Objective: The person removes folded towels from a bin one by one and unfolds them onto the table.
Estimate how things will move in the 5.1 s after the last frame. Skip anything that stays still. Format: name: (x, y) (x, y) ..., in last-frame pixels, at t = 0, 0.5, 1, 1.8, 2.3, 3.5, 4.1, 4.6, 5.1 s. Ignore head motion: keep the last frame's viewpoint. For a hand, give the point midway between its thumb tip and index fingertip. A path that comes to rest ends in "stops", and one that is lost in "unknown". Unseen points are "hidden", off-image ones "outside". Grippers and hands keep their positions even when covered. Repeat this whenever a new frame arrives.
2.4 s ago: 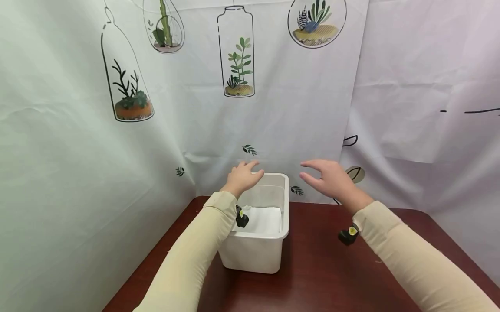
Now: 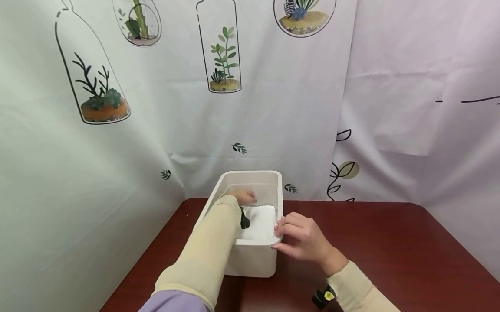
white towel: (256, 223) (256, 223) (256, 223) (256, 223) (259, 223) (258, 223) (257, 217) (256, 205) (253, 189)

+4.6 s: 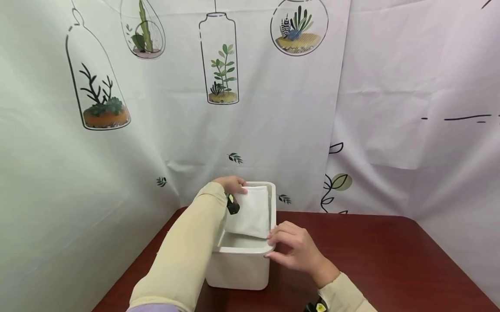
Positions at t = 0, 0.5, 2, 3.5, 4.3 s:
white towel: (248, 211) (245, 196) (248, 161) (305, 173) (325, 215)
left hand: (242, 195) (238, 178) (245, 136) (295, 148) (316, 189)
right hand: (263, 254) (264, 254) (280, 174) (327, 144) (348, 187)

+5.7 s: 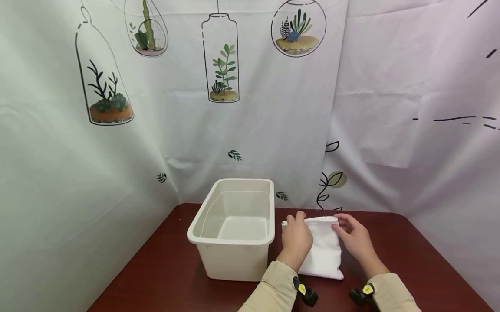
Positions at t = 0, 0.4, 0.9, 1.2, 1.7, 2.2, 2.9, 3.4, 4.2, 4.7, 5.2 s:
white towel: (319, 248) (314, 249) (314, 249) (314, 249) (313, 243) (312, 245) (314, 246) (319, 246) (336, 252) (342, 253) (342, 253)
left hand: (303, 223) (300, 229) (295, 235) (290, 238) (284, 241) (284, 239) (300, 250) unknown
right hand: (333, 223) (328, 226) (309, 237) (304, 246) (292, 258) (299, 247) (320, 226) (339, 223) (387, 255) (408, 276) unknown

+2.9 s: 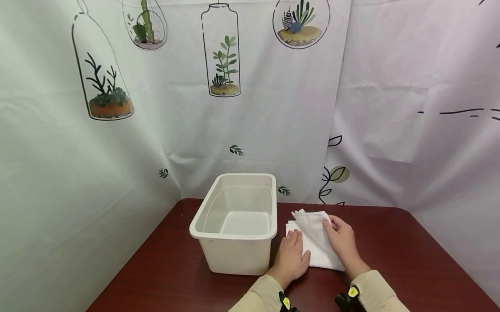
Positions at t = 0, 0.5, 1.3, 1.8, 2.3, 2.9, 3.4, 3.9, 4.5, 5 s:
white towel: (316, 241) (321, 241) (338, 247) (344, 248) stops
right hand: (322, 221) (341, 218) (390, 250) (411, 270) unknown

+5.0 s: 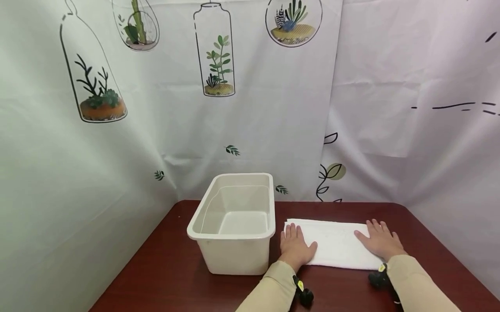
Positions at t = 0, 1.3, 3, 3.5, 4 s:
right hand: (364, 229) (377, 223) (397, 249) unknown

